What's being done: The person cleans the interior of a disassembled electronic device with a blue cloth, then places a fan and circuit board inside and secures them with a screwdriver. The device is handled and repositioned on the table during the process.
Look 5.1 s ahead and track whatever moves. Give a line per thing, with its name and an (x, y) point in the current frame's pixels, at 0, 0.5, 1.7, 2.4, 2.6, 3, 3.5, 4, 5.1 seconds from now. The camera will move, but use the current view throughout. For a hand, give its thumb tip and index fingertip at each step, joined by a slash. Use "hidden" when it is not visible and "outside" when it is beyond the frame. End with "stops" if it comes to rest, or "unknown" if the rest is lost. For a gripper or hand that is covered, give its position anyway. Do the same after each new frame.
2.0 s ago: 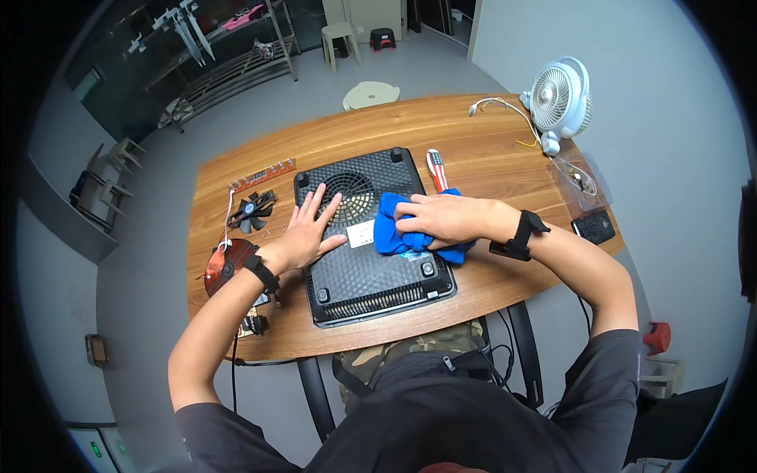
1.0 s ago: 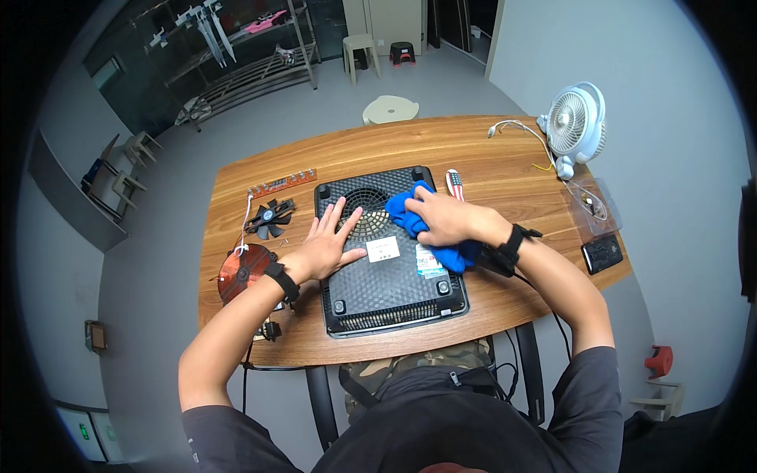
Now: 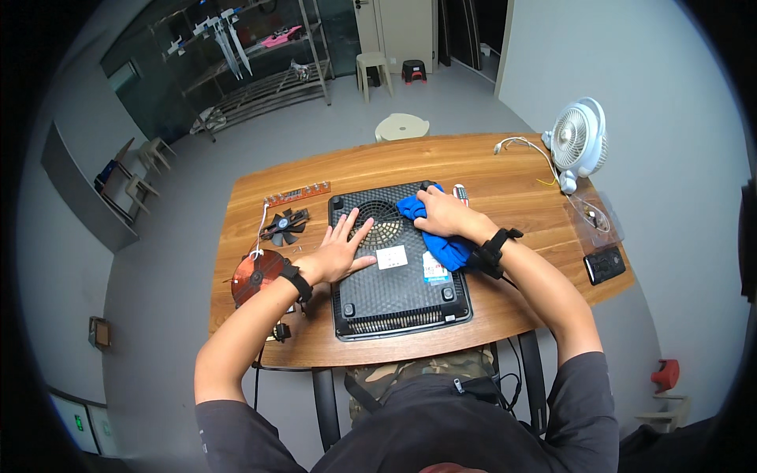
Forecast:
blue cloth: (434, 232) (518, 188) (522, 205) stops
black plastic cooker casing: (396, 258) (396, 258) (396, 258) (399, 258) (397, 259) (392, 258) (402, 252) (476, 241) (495, 227)
right hand: (417, 222)/(419, 199) (504, 171)/(510, 148) (418, 188)/(437, 179) (420, 183)/(433, 181) (420, 182)/(432, 180) (427, 188)/(427, 188) (388, 137)/(409, 142) (422, 145)/(434, 144) (498, 137)/(497, 148)

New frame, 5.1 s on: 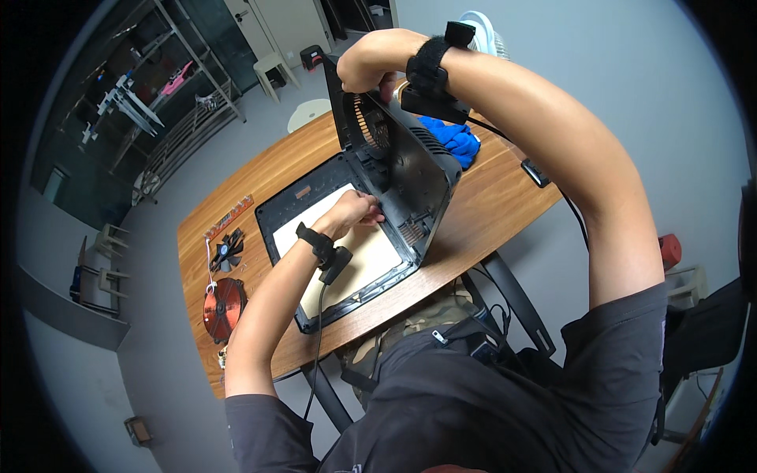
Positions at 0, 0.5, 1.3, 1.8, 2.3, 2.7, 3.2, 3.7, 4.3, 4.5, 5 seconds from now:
black plastic cooker casing: (400, 166) (383, 138) (334, 232) stops
left hand: (375, 195)/(380, 204) (318, 174)/(321, 186) (275, 256)/(272, 270) (277, 256)/(273, 269) (230, 273)/(224, 289) (203, 312)/(201, 323) (214, 322)/(216, 335) (220, 323)/(222, 333) (214, 333)/(216, 342) (214, 329)/(218, 337) (225, 312)/(231, 315)
right hand: (366, 81)/(373, 91) (373, 48)/(399, 60) (366, 176)/(383, 187) (367, 176)/(381, 183) (369, 175)/(387, 179) (357, 167)/(381, 161) (253, 257)/(263, 240) (229, 283)/(245, 277) (237, 293)/(246, 289) (237, 290)/(245, 288) (236, 272)/(240, 272)

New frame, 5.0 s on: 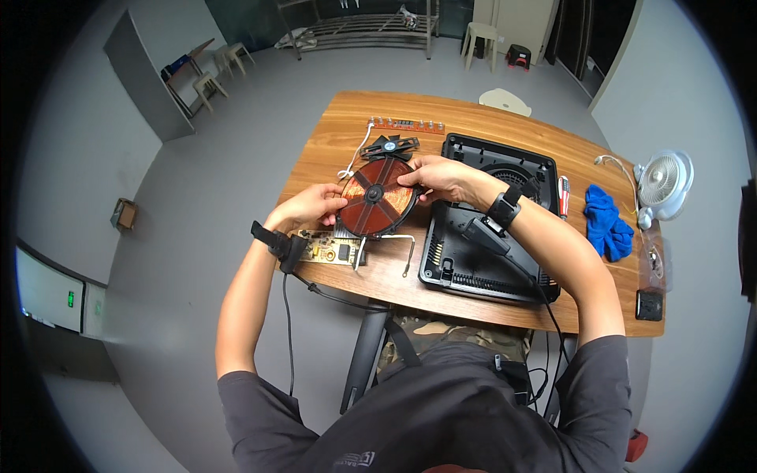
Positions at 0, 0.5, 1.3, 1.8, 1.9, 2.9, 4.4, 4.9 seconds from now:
round copper induction coil: (375, 194) (374, 191) (378, 183) (457, 133) (495, 127) (528, 178) (509, 184) (508, 189)
yellow circuit board with heatsink: (330, 247) (329, 246) (331, 245) (384, 214) (415, 202) (489, 248) (497, 252) (495, 251)
left hand: (345, 199)/(345, 205) (322, 253)/(320, 231) (328, 264)/(322, 230) (381, 235)/(375, 198) (411, 226)/(405, 188) (482, 262)/(481, 227) (490, 264)/(492, 229) (484, 264)/(489, 231)
right hand: (396, 178)/(400, 182) (399, 172)/(400, 179) (396, 165)/(400, 169) (487, 119)/(490, 128) (526, 119)/(524, 125) (553, 168)/(552, 173) (535, 173)/(532, 165) (531, 183)/(531, 170)

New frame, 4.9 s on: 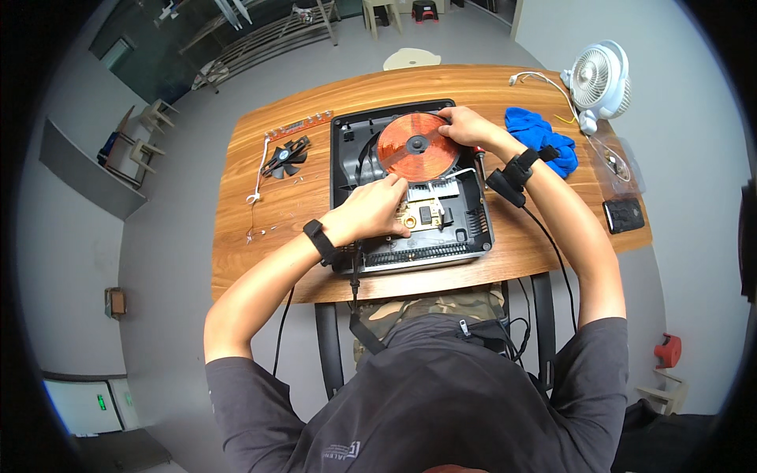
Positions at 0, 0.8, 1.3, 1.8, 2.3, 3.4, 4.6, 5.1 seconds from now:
round copper induction coil: (418, 145) (394, 153) stops
stars-and-stripes screwdriver: (479, 151) (479, 151) (468, 133) (466, 133) (465, 131) (472, 77) (346, 136) (346, 141)
left hand: (406, 233)/(398, 198) (333, 186)/(331, 179) (288, 205)/(286, 201) (298, 205)/(295, 201) (294, 204)/(296, 203) (333, 166)/(332, 163) (366, 188)/(354, 185) (366, 191)/(356, 184)
right hand: (437, 131)/(436, 117) (472, 121)/(490, 122) (461, 128)/(474, 117) (458, 128)/(468, 113) (458, 129)/(466, 112) (486, 57)/(492, 61) (357, 125)/(367, 105) (364, 129)/(374, 109)

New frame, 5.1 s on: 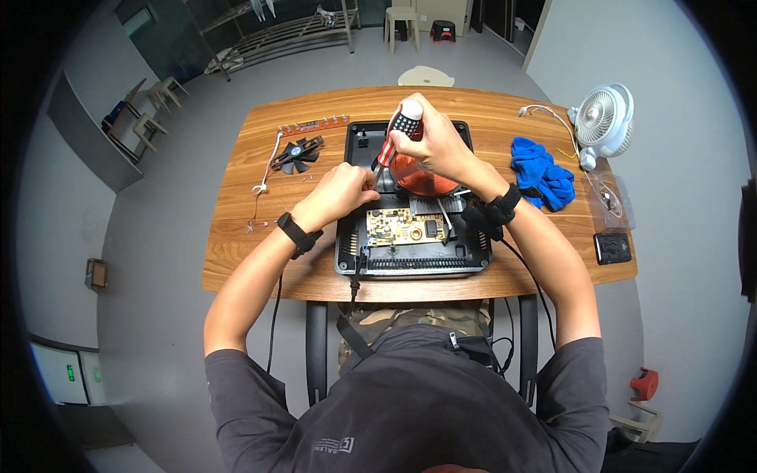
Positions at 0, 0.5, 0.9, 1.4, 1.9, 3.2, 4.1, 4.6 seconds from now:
stars-and-stripes screwdriver: (393, 143) (392, 148) (394, 153) (405, 152) (405, 165) (398, 159) (390, 164) (380, 172)
left hand: (375, 197)/(366, 190) (372, 197)/(366, 193) (376, 202)/(368, 197) (359, 229)/(366, 195) (368, 250)/(370, 209) stops
right hand: (388, 137)/(400, 120) (387, 144)/(398, 125) (391, 150)/(402, 130) (402, 149)/(412, 129) (403, 158)/(412, 136) (398, 155)/(406, 129) (387, 166)/(394, 139) (375, 179)/(378, 147)

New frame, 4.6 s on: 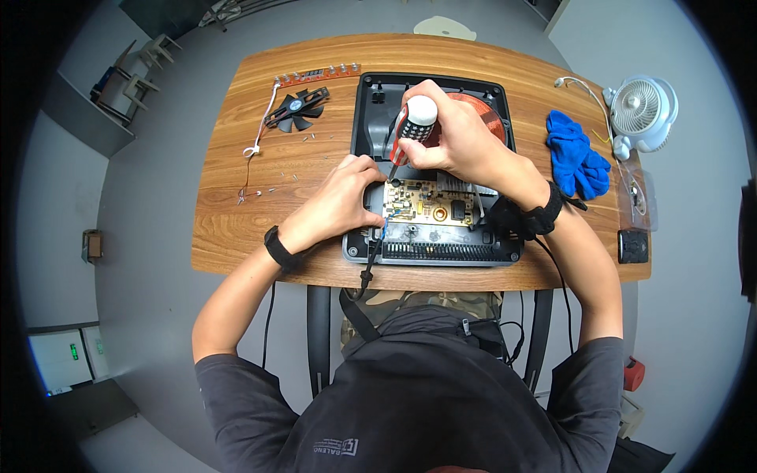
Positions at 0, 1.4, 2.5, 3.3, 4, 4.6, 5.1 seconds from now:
stars-and-stripes screwdriver: (405, 141) (399, 142) (396, 143) (393, 146) (394, 147) (390, 147) (391, 154)
right hand: (399, 149)/(404, 107) (390, 151)/(395, 107) (386, 109)/(400, 105) (379, 134)/(397, 107) (390, 141)/(388, 106) (392, 149)/(379, 106) (381, 148)/(389, 132)

